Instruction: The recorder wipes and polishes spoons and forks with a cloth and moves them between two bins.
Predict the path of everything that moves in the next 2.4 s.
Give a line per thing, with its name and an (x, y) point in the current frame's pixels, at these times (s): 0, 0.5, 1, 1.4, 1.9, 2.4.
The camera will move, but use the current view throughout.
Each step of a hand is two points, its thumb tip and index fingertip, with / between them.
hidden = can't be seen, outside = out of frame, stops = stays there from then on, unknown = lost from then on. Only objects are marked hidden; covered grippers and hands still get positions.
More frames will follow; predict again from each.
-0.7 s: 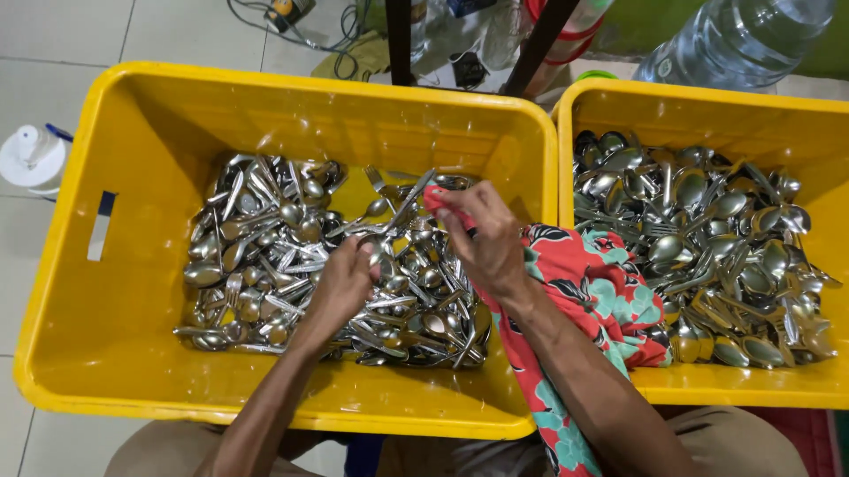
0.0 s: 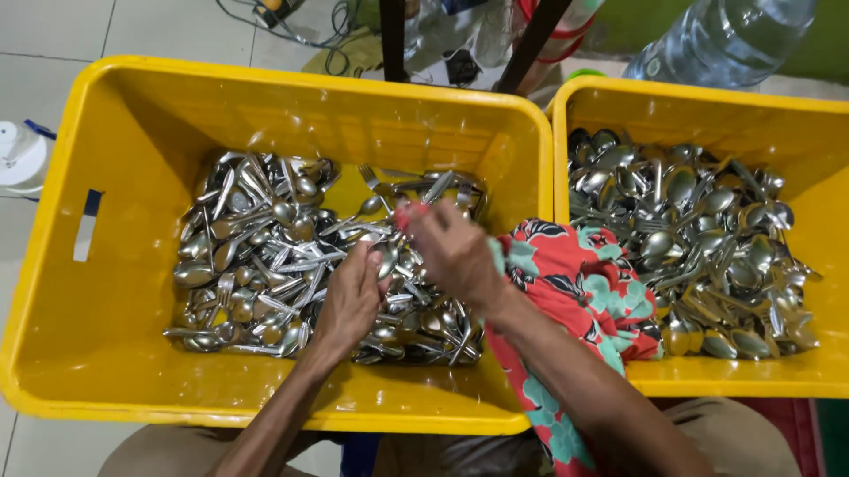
steel spoon: (409, 228) (407, 231) (402, 228) (409, 230) (391, 223) (413, 242)
left hand: (376, 252)/(382, 253) (374, 254)/(379, 266) (368, 253)/(376, 258) (369, 255)/(379, 259) (391, 263)/(389, 261) (400, 269)/(401, 276)
right hand: (412, 230)/(401, 221) (430, 207)/(433, 200) (404, 232)/(400, 219) (459, 188)/(463, 183) (455, 193)/(455, 181) (434, 204)/(434, 201)

